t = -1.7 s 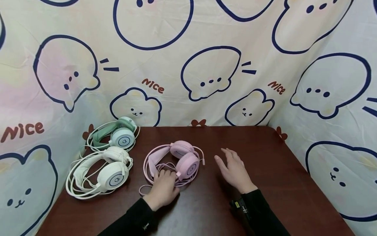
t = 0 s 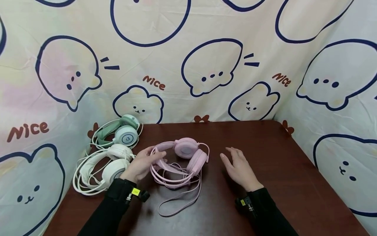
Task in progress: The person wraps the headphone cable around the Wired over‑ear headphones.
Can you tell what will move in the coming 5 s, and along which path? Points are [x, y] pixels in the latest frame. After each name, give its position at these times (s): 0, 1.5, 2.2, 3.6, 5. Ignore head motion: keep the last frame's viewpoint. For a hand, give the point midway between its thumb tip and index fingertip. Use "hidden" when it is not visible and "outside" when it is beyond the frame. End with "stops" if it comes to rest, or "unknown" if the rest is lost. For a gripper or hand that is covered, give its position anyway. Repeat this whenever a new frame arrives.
pink wired over-ear headphones: [180, 161] [178, 142] [175, 143] [177, 147] [164, 160]
left hand: [169, 150] [158, 135] [153, 134] [156, 135] [160, 133]
right hand: [231, 151] [215, 155] [221, 147] [194, 174] [229, 145]

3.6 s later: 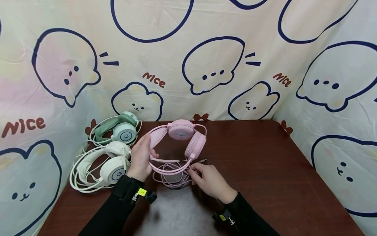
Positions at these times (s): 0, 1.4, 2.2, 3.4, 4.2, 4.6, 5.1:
pink wired over-ear headphones: [177, 146] [165, 159] [180, 181] [181, 142] [168, 131] [169, 138] [173, 143]
left hand: [156, 133] [160, 131] [173, 162] [160, 138] [151, 136] [153, 139] [153, 139]
right hand: [194, 173] [230, 144] [223, 132] [216, 150] [201, 175] [199, 176] [209, 167]

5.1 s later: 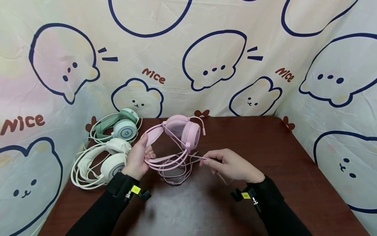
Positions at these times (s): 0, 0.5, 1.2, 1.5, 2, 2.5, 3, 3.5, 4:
pink wired over-ear headphones: [174, 140] [162, 139] [179, 165] [179, 168] [181, 173] [193, 188] [191, 172] [178, 138] [167, 131]
left hand: [153, 136] [145, 125] [166, 146] [168, 149] [169, 152] [184, 165] [171, 152] [159, 140] [150, 139]
right hand: [209, 164] [223, 156] [228, 140] [228, 140] [227, 135] [212, 141] [213, 142] [215, 150] [214, 159]

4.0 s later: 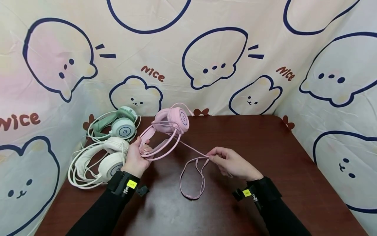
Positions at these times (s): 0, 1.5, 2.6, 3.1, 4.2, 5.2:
pink wired over-ear headphones: [166, 130] [166, 143] [188, 183] [187, 176] [169, 136] [164, 136]
left hand: [149, 138] [151, 133] [179, 159] [172, 153] [153, 137] [147, 133]
right hand: [214, 158] [238, 145] [206, 147] [206, 149] [213, 166] [224, 163]

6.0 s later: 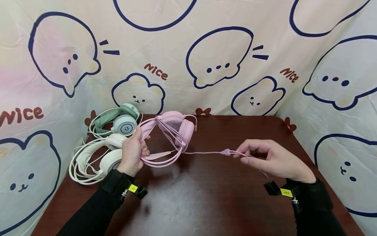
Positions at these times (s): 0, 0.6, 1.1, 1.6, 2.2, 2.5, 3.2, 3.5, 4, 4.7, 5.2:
pink wired over-ear headphones: [168, 138] [181, 155] [192, 175] [194, 186] [189, 180] [185, 156] [193, 154] [194, 155] [190, 157] [189, 155] [195, 151]
left hand: [150, 131] [166, 136] [181, 151] [188, 156] [169, 155] [163, 148] [175, 147] [179, 146] [177, 144] [195, 170] [183, 150]
right hand: [247, 158] [238, 128] [219, 137] [214, 148] [222, 146] [214, 152] [205, 173] [207, 175] [224, 154] [215, 138] [214, 158]

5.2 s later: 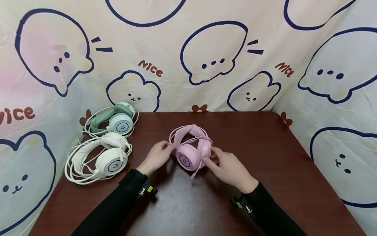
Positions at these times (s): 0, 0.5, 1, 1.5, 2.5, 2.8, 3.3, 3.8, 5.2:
pink wired over-ear headphones: [191, 148] [191, 147] [192, 146] [216, 131] [270, 120] stops
white wired over-ear headphones: [98, 157] [98, 157] [98, 157] [98, 157] [98, 157] [98, 157] [98, 157] [101, 157] [185, 163]
left hand: [180, 148] [181, 147] [177, 148] [172, 148] [173, 149] [162, 138] [95, 135] [88, 155] [169, 156]
right hand: [211, 154] [205, 156] [195, 156] [224, 138] [277, 123] [248, 129] [204, 155] [207, 157] [225, 154]

